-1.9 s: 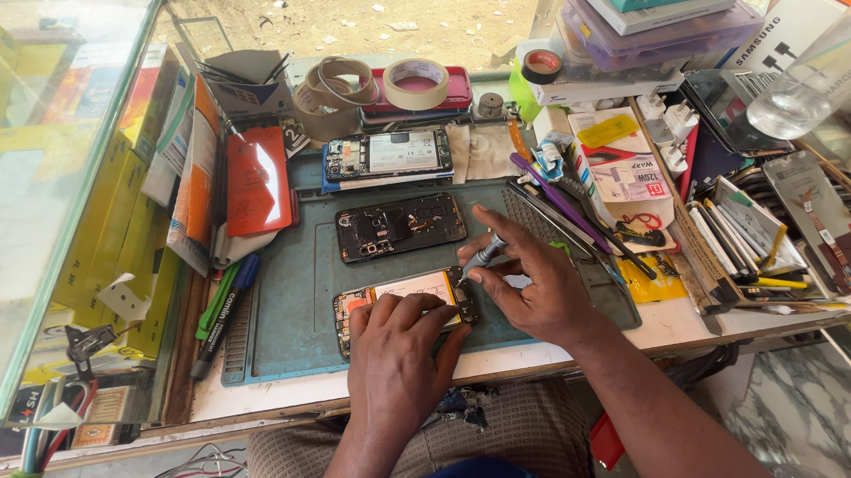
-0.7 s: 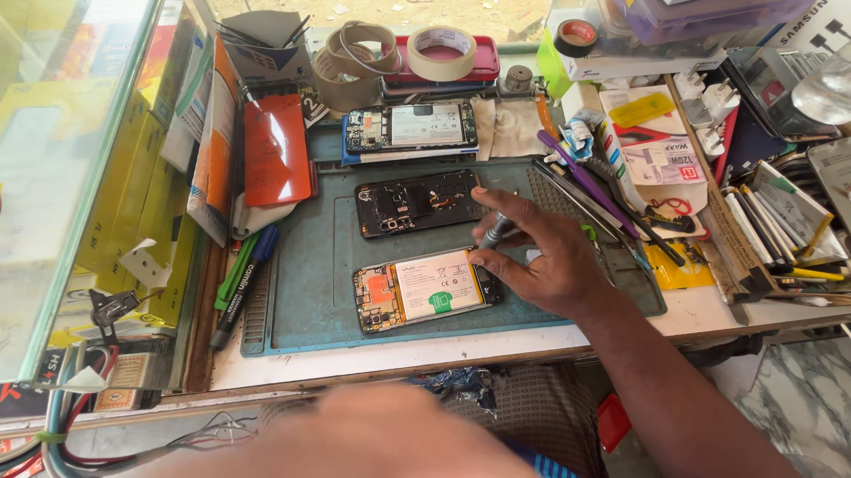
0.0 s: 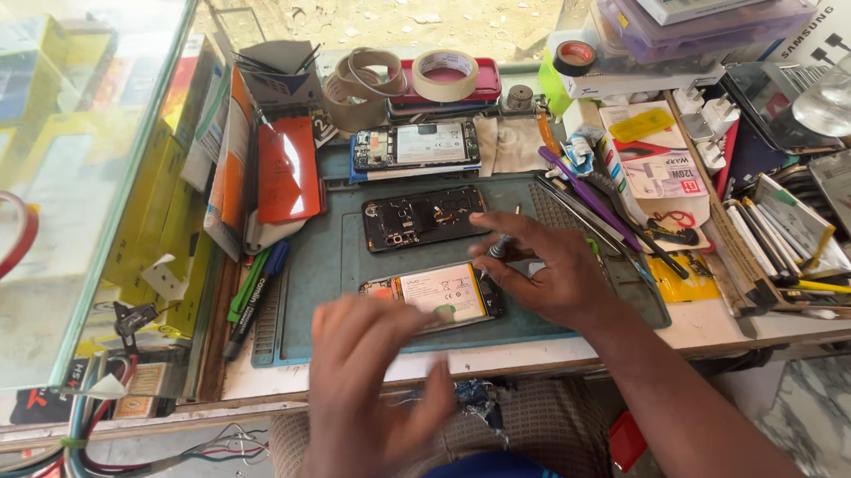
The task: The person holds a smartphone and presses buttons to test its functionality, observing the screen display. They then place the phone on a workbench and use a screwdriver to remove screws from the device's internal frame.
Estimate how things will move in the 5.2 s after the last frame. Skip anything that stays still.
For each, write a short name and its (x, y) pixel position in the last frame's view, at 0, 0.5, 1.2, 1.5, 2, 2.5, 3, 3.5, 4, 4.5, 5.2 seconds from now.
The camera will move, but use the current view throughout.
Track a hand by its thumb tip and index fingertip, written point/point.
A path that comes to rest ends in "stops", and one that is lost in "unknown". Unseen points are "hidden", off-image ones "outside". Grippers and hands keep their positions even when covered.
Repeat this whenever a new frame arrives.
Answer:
thin red tape roll: (11, 234) (11, 234) (11, 234) (11, 234) (11, 234) (11, 234) (11, 234) (11, 234) (11, 234) outside (454, 27)
left hand: (445, 352)/(440, 311) (449, 333)/(415, 270) (447, 331)/(413, 268) (449, 329)/(418, 268) (449, 329)/(417, 268) (448, 328)/(413, 270) (447, 331)/(413, 275) (446, 333)/(410, 278) (235, 292)/(173, 240) (21, 229)/outside (461, 51)/(463, 49)

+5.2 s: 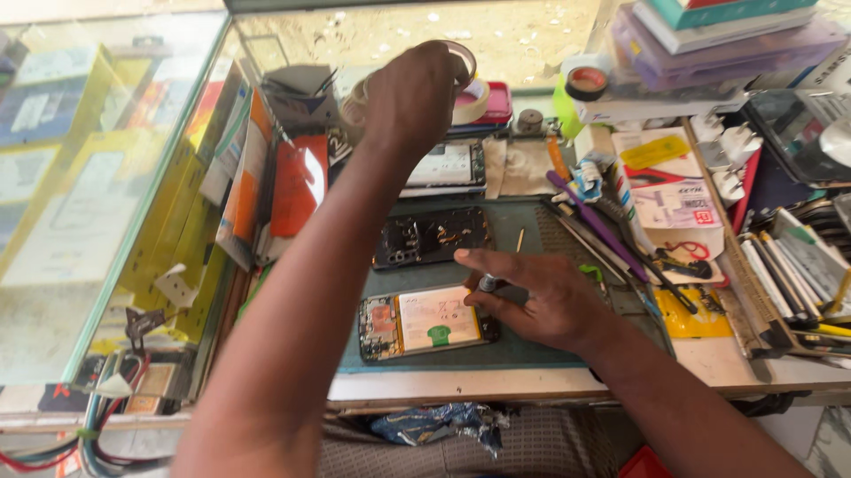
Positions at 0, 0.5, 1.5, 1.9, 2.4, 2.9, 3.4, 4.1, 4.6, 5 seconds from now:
silver precision screwdriver: (487, 284) (490, 271) (504, 283) (490, 276) (492, 264) (487, 268) (495, 266) (512, 239) (530, 209) (524, 213)
thin red tape roll: (449, 64) (441, 87) stops
left hand: (455, 86)/(458, 84) (442, 215)/(434, 195) (424, 222)/(418, 211) (426, 224)/(421, 211) (424, 232)/(421, 218) (427, 231)/(424, 218) (426, 230)/(422, 217) (474, 301)/(472, 288) (489, 315)/(490, 308) (462, 285)/(451, 277)
right hand: (474, 304)/(462, 252) (486, 294)/(463, 244) (502, 298)/(487, 242) (489, 297)/(458, 248) (497, 288)/(467, 231) (490, 295)/(464, 234) (499, 287)/(469, 228) (508, 265)/(504, 201) (521, 228)/(534, 155) (512, 239)/(520, 169)

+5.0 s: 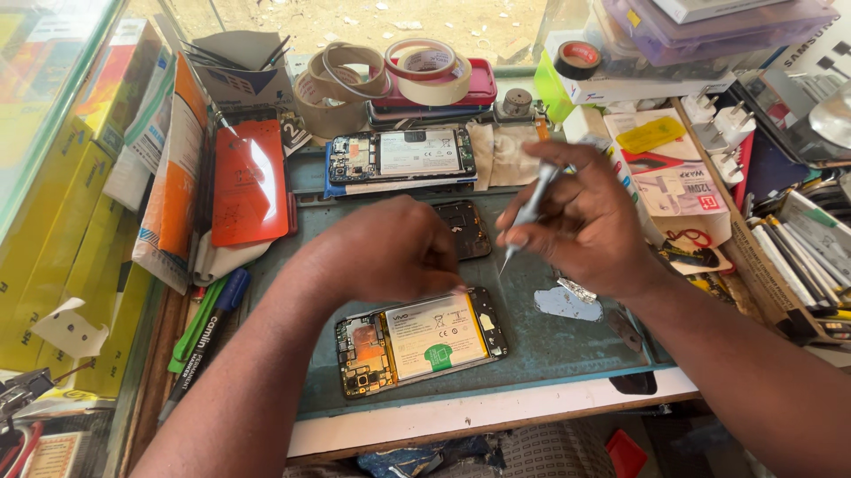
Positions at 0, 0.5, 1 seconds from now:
silver precision screwdriver: (531, 208) (499, 244) (506, 253)
left hand: (456, 293)/(440, 283) (428, 306)/(406, 281) (428, 309)/(409, 282)
right hand: (516, 239)/(525, 156) (492, 274)/(482, 212) (489, 291)/(492, 233)

